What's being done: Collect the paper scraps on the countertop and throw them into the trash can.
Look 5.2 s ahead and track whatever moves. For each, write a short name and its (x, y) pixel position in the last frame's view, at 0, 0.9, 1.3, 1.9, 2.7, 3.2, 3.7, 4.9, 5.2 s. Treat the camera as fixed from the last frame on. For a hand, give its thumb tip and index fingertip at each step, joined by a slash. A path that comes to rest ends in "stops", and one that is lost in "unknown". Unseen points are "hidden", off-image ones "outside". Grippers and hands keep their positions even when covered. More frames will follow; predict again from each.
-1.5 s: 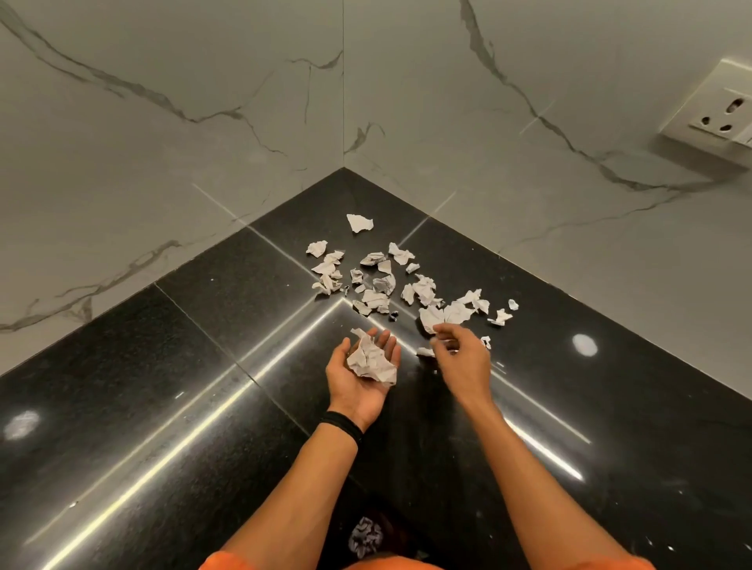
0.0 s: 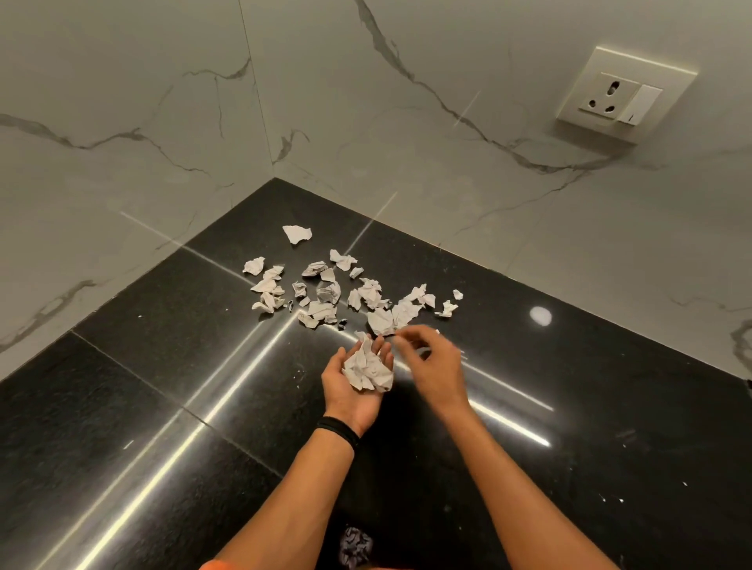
handful of white paper scraps: (367, 368) (386, 356) (382, 353) (390, 346) (381, 339) (369, 345) (375, 345) (356, 357) (351, 359)
left hand: (348, 351)/(374, 342) (371, 335)/(392, 329) (368, 331)/(385, 326) (380, 325)/(404, 318) (372, 317)/(395, 315) (352, 323)/(372, 318) (361, 322)/(382, 319) (334, 334)/(359, 327) (325, 341)/(350, 332)
right hand: (395, 341)/(394, 334) (411, 330)/(409, 323) (441, 317)/(440, 312) (423, 306)/(422, 301) (376, 338)/(375, 313) (433, 301)/(432, 298) (381, 339)/(381, 330) (368, 330)/(365, 321) (379, 319)/(378, 306)

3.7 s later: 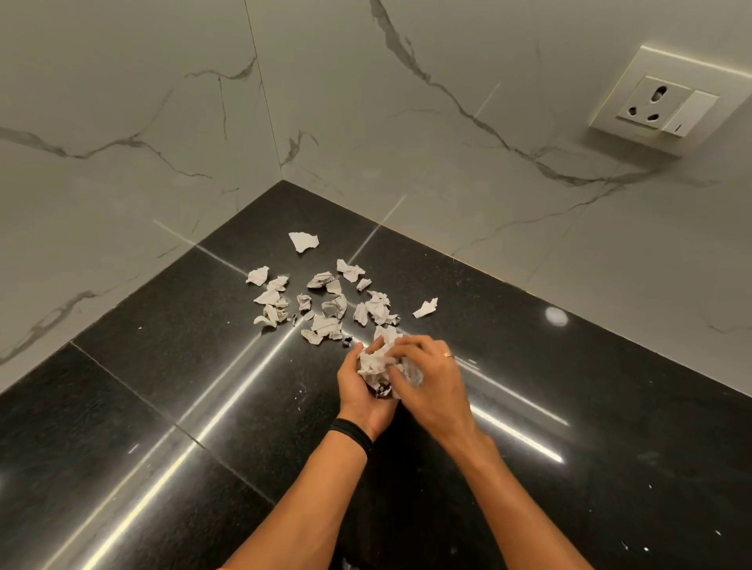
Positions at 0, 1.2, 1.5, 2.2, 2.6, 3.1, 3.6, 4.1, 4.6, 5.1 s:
handful of white paper scraps: (381, 368) (361, 380) (355, 383) (355, 379) (357, 375) (350, 386) (308, 392) (304, 382) (288, 385) (286, 377)
left hand: (367, 343)/(389, 339) (338, 355)/(364, 348) (327, 363)/(355, 352) (339, 356)/(371, 351) (333, 353)/(367, 344) (329, 357)/(358, 349) (279, 373)/(308, 359) (282, 367)/(315, 351) (256, 373)/(288, 352) (261, 366)/(294, 344)
right hand: (387, 366)/(387, 355) (372, 356)/(370, 346) (385, 341)/(384, 326) (342, 383)/(345, 366) (430, 332)/(427, 317) (351, 369)/(351, 353) (344, 345)/(341, 341) (297, 384)/(297, 377) (332, 349)/(329, 346) (288, 369)/(288, 365)

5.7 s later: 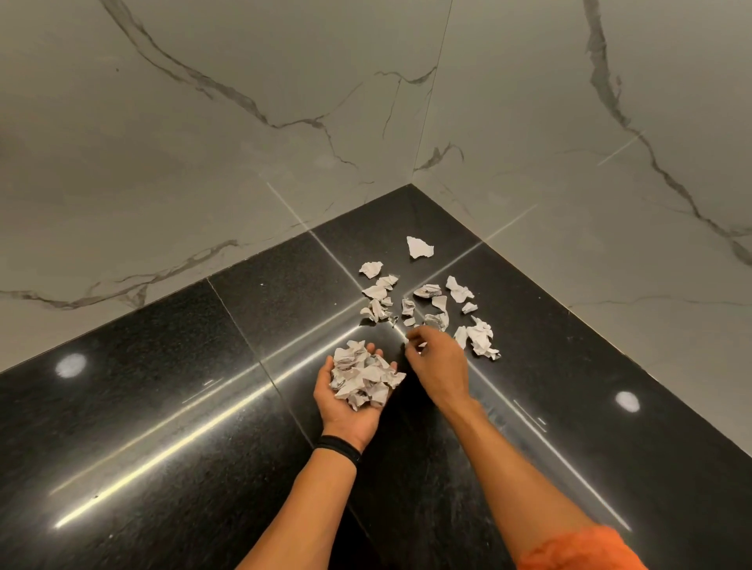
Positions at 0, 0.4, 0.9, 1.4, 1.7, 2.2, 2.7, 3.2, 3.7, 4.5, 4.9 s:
handful of white paper scraps: (364, 376) (366, 373) (373, 366) (371, 367) (371, 366) (384, 365) (397, 371) (385, 418) (353, 527) outside outside
left hand: (340, 355)/(370, 344) (346, 354)/(373, 343) (353, 347)/(381, 337) (346, 348)/(377, 337) (346, 340)/(377, 331) (362, 343)/(390, 333) (386, 368)/(420, 360) (390, 442)/(428, 436) outside outside outside
right hand: (412, 343)/(407, 340) (420, 362)/(417, 344) (397, 351)/(396, 341) (415, 329)/(411, 319) (407, 319)/(413, 313) (398, 338)/(401, 330) (430, 366)/(428, 352) (411, 454)/(413, 425) outside outside outside

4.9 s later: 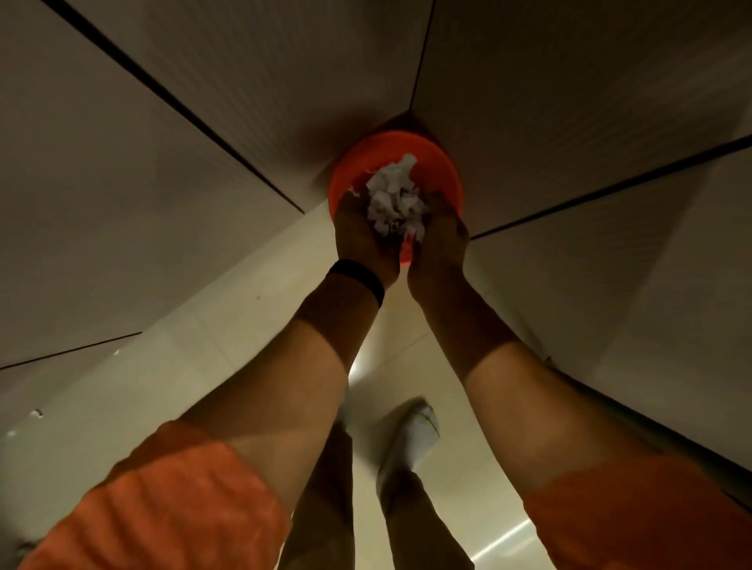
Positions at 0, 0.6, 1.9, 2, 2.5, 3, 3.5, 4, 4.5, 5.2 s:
left hand: (365, 192)/(392, 188) (346, 138)/(398, 137) unknown
right hand: (422, 199)/(420, 197) (438, 166)/(433, 151) unknown

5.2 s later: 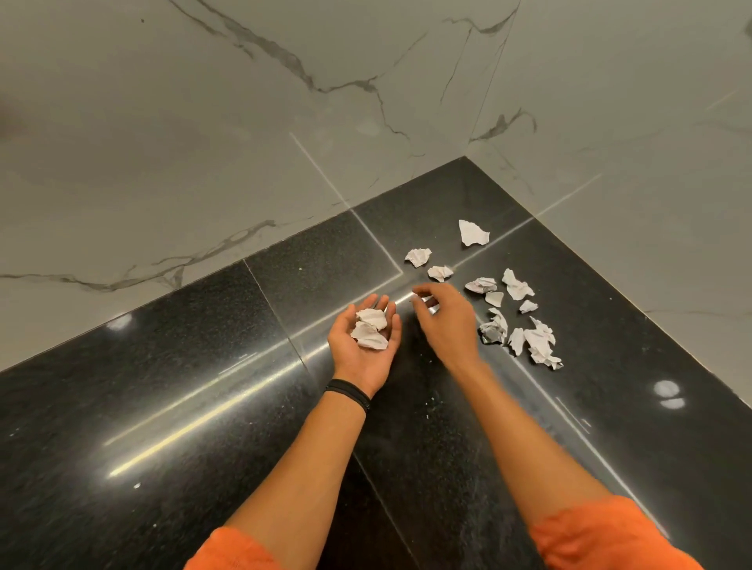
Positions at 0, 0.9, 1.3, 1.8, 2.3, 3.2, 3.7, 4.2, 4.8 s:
handful of white paper scraps: (370, 329) (378, 328) (383, 327) (387, 328) (391, 333) (405, 326) (394, 319) (393, 318) (382, 318)
left hand: (362, 306)/(383, 299) (366, 313)/(389, 299) (371, 308)/(394, 295) (376, 311)/(399, 298) (380, 314)/(403, 302) (394, 308)/(418, 300) (384, 301)/(405, 290) (381, 295)/(408, 289) (370, 299)/(392, 289)
right hand: (415, 298)/(414, 294) (439, 303)/(429, 294) (396, 313)/(392, 299) (448, 327)/(445, 309) (432, 321)/(430, 317) (416, 317)/(414, 305) (441, 281)/(430, 266) (388, 319)/(385, 305) (418, 269)/(412, 265)

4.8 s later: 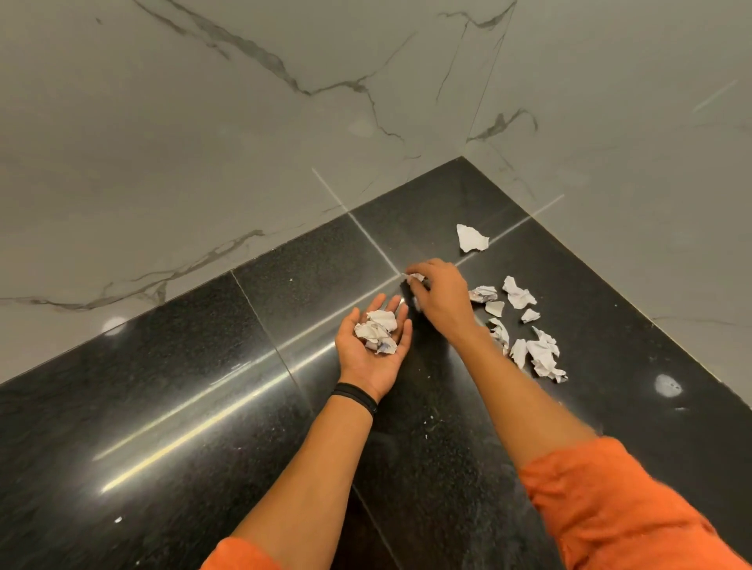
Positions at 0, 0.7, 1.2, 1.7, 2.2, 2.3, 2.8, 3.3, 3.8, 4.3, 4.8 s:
handful of white paper scraps: (377, 331) (401, 316) (403, 312) (419, 366) (409, 532) (412, 569) outside outside outside outside outside
large flat white paper scrap: (471, 239) (471, 239) (438, 252) hidden hidden hidden hidden hidden hidden hidden hidden
left hand: (365, 312)/(388, 300) (391, 297)/(414, 285) (390, 293)/(409, 283) (402, 336)/(428, 325) (391, 488)/(432, 484) (392, 527)/(436, 523) outside outside outside outside outside
right hand: (415, 279)/(408, 274) (449, 260)/(449, 246) (441, 257)/(440, 254) (408, 352)/(414, 345) (395, 536)/(408, 499) (397, 567)/(411, 535) outside outside outside outside outside

